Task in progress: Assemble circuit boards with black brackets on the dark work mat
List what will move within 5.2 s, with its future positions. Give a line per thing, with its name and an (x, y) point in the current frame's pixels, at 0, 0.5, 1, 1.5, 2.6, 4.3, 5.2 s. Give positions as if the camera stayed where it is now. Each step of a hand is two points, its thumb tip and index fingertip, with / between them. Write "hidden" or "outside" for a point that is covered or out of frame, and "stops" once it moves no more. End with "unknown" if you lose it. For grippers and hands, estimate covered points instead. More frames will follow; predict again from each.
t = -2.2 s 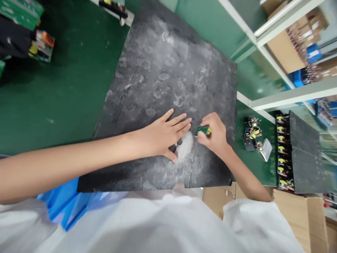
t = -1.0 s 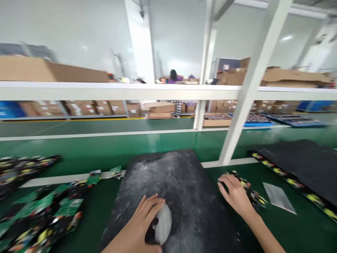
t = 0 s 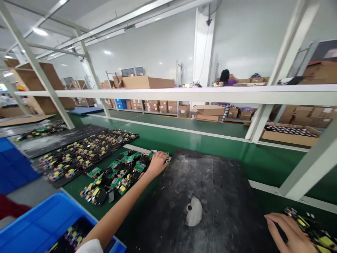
green circuit board with yellow components: (167, 158) (190, 166) (215, 174) (223, 174) (215, 181) (220, 189) (219, 189)
left hand: (171, 166)/(171, 161) (183, 153)/(178, 158) (205, 161)/(202, 168) (210, 170)/(208, 181) (205, 173)/(225, 180) (221, 211)/(221, 186) (222, 205)/(222, 190)

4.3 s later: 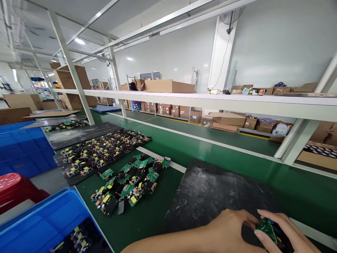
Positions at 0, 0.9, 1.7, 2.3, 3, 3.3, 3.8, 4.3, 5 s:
green circuit board with yellow components: (267, 231) (267, 231) (276, 222) outside outside outside outside outside outside
left hand: outside/(265, 224) outside/(271, 233) (266, 240)/(262, 206) outside/(232, 233) outside/(238, 248) stops

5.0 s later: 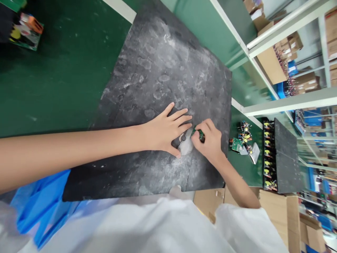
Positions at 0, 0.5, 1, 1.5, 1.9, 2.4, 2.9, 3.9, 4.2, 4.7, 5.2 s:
green circuit board with yellow components: (201, 136) (190, 150) (189, 158) (198, 141) (189, 161) (199, 145) (202, 139) (188, 161) (187, 163) (195, 149) (197, 140)
right hand: (193, 143)/(191, 144) (191, 146)/(189, 146) (189, 147)/(190, 149) (192, 145)/(192, 146) (190, 148)/(190, 149) (194, 145)/(194, 146) (196, 143)/(195, 145) (189, 150)/(190, 151) (189, 150)/(189, 152) (190, 149)/(190, 150) (190, 147)/(190, 149)

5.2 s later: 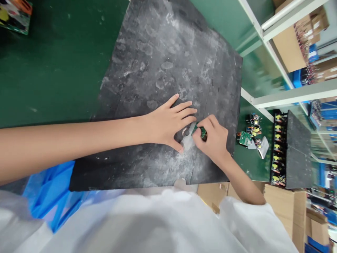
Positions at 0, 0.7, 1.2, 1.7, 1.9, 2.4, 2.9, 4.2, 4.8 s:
green circuit board with yellow components: (202, 132) (193, 151) (202, 134) (190, 158) (195, 148) (205, 132) (191, 154) (205, 130) (194, 148)
right hand: (194, 140)/(194, 142) (194, 142)/(194, 143) (196, 141)/(195, 141) (192, 145)/(192, 146) (194, 143)/(194, 144) (198, 140)/(197, 140) (193, 142)/(193, 144) (202, 133)/(200, 134) (195, 140)/(194, 138)

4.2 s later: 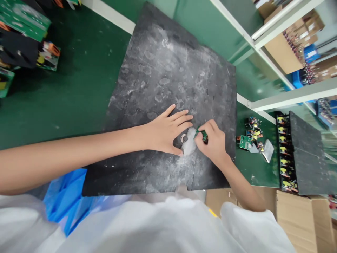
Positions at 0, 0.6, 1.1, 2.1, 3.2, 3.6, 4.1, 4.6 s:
green circuit board with yellow components: (203, 135) (193, 152) (192, 149) (187, 165) (197, 140) (198, 129) (201, 126) (198, 129)
left hand: (182, 154)/(192, 126) (181, 156)/(190, 126) (181, 156)/(191, 127) (180, 157)/(190, 128) (196, 154)/(208, 130) (204, 135)/(198, 136) (201, 129)/(195, 138) (192, 143)/(195, 141)
right hand: (200, 138)/(198, 139) (194, 145)/(193, 143) (190, 145)/(189, 143) (190, 149)/(188, 147) (204, 125)/(195, 137) (209, 149)/(209, 121) (200, 137)/(211, 125) (193, 136)/(198, 114)

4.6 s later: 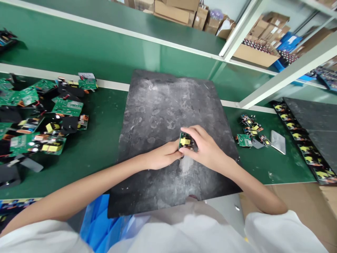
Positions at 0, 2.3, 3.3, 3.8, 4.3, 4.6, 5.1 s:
green circuit board with yellow components: (186, 141) (190, 159) (191, 159) (191, 159) (189, 174) (191, 170) (195, 149)
left hand: (185, 153)/(189, 151) (180, 161)/(186, 136) unknown
right hand: (184, 147)/(182, 130) (180, 162)/(188, 147) (187, 165)/(191, 161) (187, 162)/(191, 160) (187, 163)/(190, 161) (187, 163)/(190, 161) (188, 157)/(192, 155)

